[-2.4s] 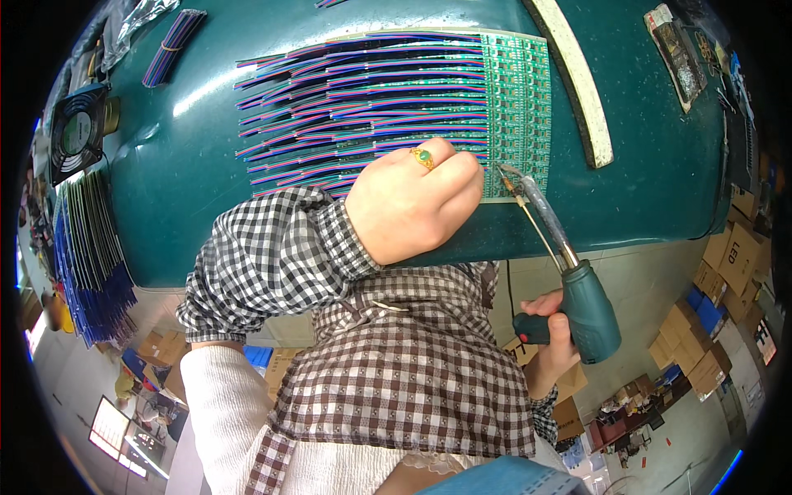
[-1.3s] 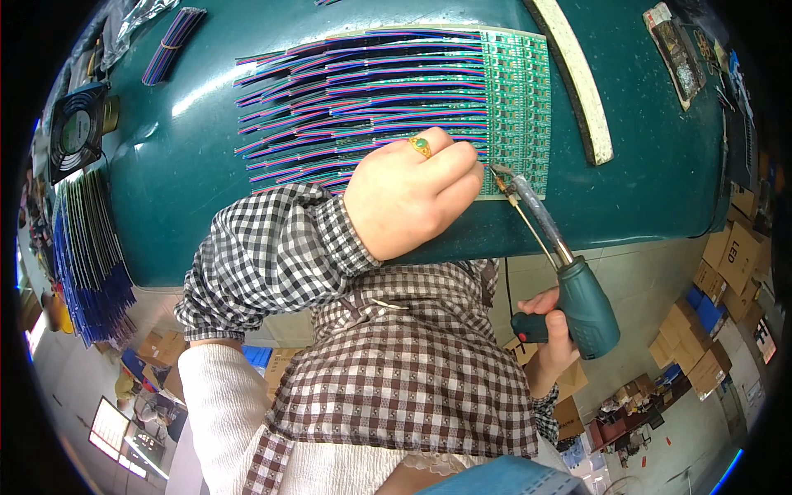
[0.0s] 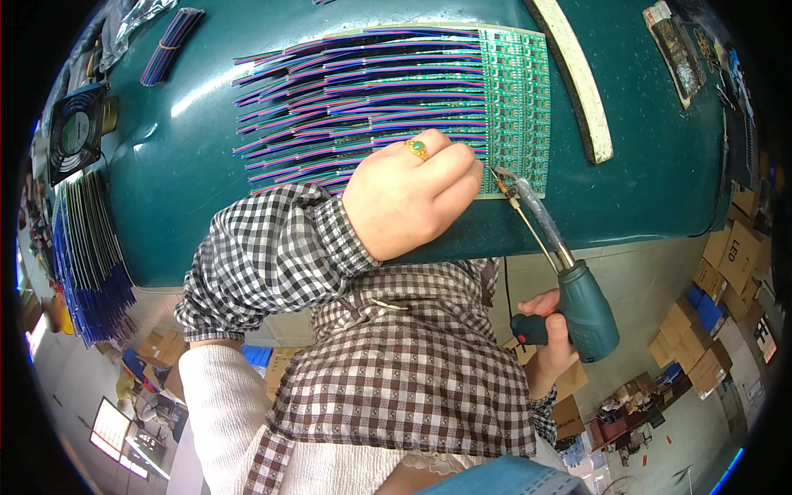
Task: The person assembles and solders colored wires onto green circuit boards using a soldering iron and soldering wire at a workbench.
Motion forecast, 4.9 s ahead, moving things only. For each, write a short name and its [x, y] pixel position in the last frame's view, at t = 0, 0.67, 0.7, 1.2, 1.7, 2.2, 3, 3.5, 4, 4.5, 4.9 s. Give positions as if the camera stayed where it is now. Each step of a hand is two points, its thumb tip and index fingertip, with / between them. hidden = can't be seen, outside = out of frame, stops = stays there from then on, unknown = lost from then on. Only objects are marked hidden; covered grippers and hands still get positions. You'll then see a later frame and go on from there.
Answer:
teal soldering gun: [577, 285] [573, 283] [573, 283] [587, 284] [612, 273] [616, 266] [626, 253] [631, 251] [630, 261] [619, 276] [597, 285]
colored ribbon wire: [483, 165] [483, 165] [483, 165] [481, 162] [477, 164] [474, 164] [472, 165] [465, 165] stops
colored ribbon wire: hidden hidden hidden hidden outside outside outside [390, 4] [417, 28] [478, 177] [479, 177]
left hand: [443, 189]/[473, 165] [444, 192]/[473, 165] [444, 192]/[473, 165] [444, 194]/[473, 165] [445, 206]/[479, 171] [439, 207]/[478, 173] [423, 227]/[459, 198] [378, 6]/outside [390, 42]/[407, 21] [441, 214]/[469, 180] [441, 211]/[470, 180]
right hand: [554, 317]/[546, 298] [549, 314]/[544, 297] [550, 314]/[545, 295] [561, 317]/[554, 300] [598, 304]/[588, 262] [603, 298]/[591, 255] [617, 284]/[602, 241] [624, 275]/[607, 239] [620, 290]/[603, 250] [609, 310]/[593, 266] [581, 320]/[576, 277]

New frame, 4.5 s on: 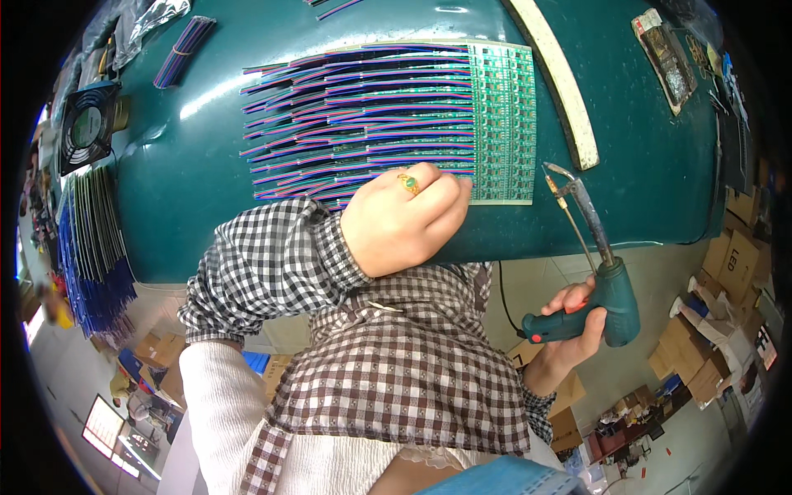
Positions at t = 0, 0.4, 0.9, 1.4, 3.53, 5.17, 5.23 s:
teal soldering gun: [613, 281] [590, 291] [568, 291] [562, 290] [567, 294] stops
right hand: [602, 315]/[587, 273] [574, 324]/[570, 283] [545, 321]/[538, 307] [528, 319]/[550, 290] [543, 322]/[536, 309] [547, 324]/[541, 302] [549, 324]/[542, 299]

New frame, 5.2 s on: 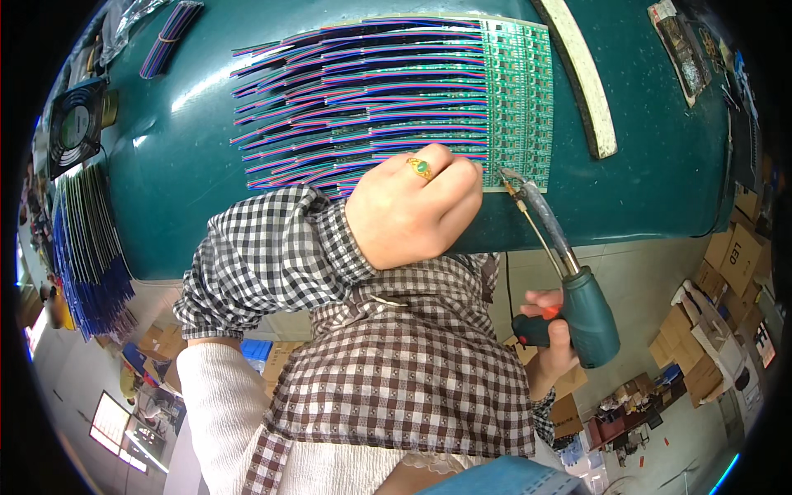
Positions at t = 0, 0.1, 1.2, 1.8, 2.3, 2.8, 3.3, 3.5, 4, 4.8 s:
teal soldering gun: [580, 291] [580, 291] [580, 291] [637, 259] [635, 252] [635, 278] [599, 297] [588, 298] [582, 296] [573, 291]
colored ribbon wire: hidden hidden hidden outside outside [482, 192] [483, 188] stops
left hand: [447, 201]/[473, 170] [446, 201]/[473, 170] [445, 204]/[471, 174] [368, 46]/[399, 19] outside [435, 223]/[470, 184] [439, 215]/[471, 180] [442, 214]/[474, 178] [442, 211]/[472, 180] [444, 214]/[466, 189]
right hand: [558, 320]/[551, 296] [559, 320]/[552, 293] [554, 325]/[561, 283] [626, 285]/[612, 247] [627, 285]/[609, 245] [626, 312]/[609, 269] [583, 333]/[576, 287] [566, 332]/[566, 289] [557, 331]/[559, 291] [542, 323]/[553, 295]

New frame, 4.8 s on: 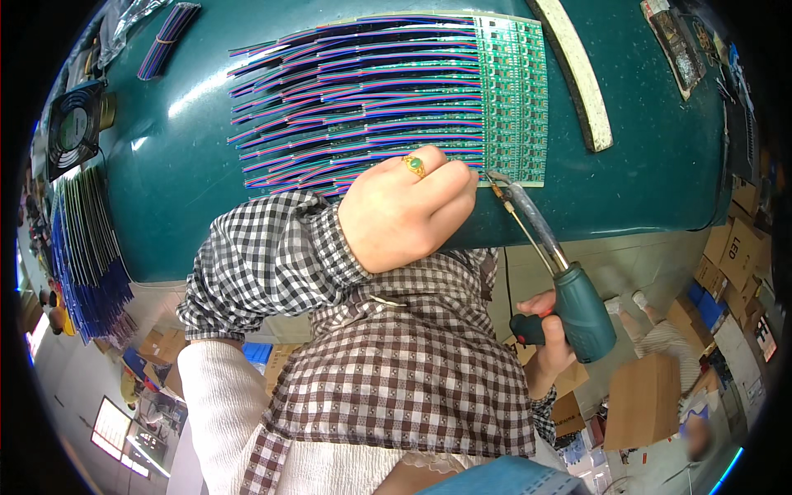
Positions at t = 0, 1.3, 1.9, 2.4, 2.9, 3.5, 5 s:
teal soldering gun: [573, 286] [571, 288] [577, 290] [574, 290] [570, 289] [575, 293] [597, 286]
right hand: [542, 319]/[553, 290] [536, 320]/[558, 287] [553, 323]/[552, 295] [551, 324]/[549, 292] [549, 319]/[540, 304] [553, 325]/[556, 283] [582, 321]/[570, 285]

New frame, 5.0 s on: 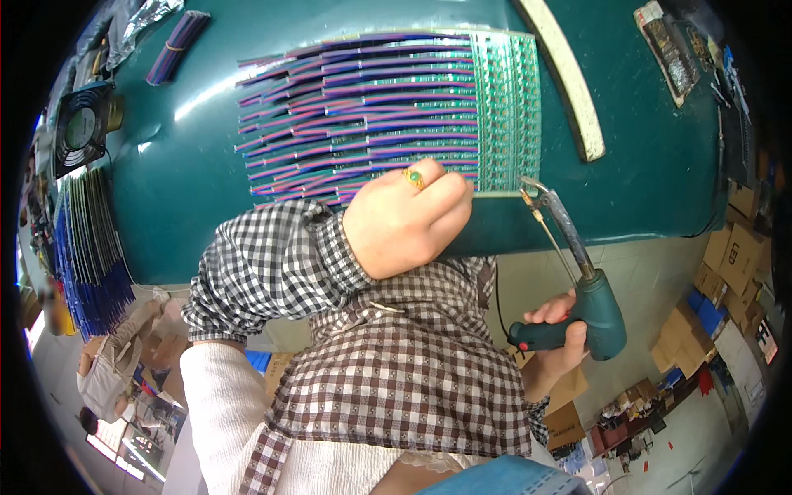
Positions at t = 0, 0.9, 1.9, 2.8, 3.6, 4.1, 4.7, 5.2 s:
teal soldering gun: [594, 292] [652, 222] [633, 237] [655, 202] [619, 211] [624, 210] [597, 215] [595, 218]
colored ribbon wire: [474, 187] [397, 228] stops
colored ribbon wire: hidden outside [377, 49] hidden hidden hidden [475, 92] [476, 94]
left hand: [438, 216]/[466, 186] outside [363, 50]/[358, 35] [428, 117]/[457, 82] [443, 122]/[465, 93] stops
right hand: [580, 327]/[568, 292] [654, 247]/[631, 216] [638, 265]/[607, 235] [658, 241]/[627, 199] [615, 246]/[597, 211] [620, 248]/[601, 214] [577, 248]/[568, 235] [563, 257]/[577, 225]

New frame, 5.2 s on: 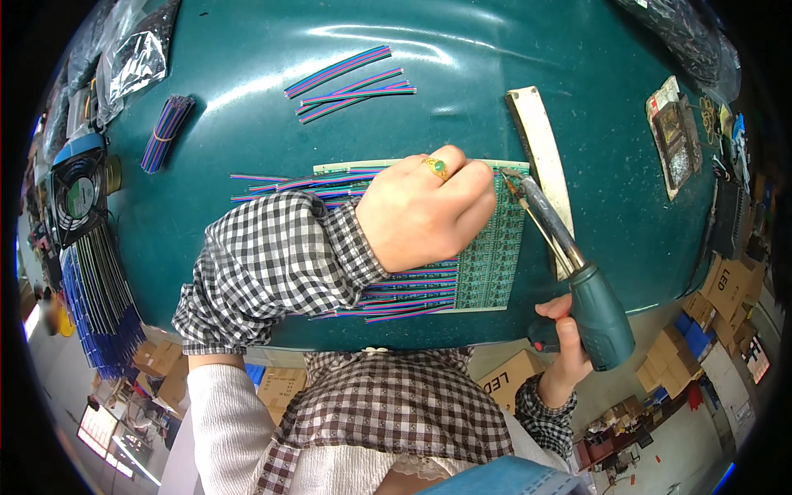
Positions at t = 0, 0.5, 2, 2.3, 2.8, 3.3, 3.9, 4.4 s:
right hand: [550, 321]/[573, 289] [574, 320]/[571, 291] [567, 325]/[579, 284] [572, 327]/[577, 289] [568, 322]/[561, 306] [563, 322]/[572, 287] [571, 326]/[584, 284] [575, 329]/[578, 287]

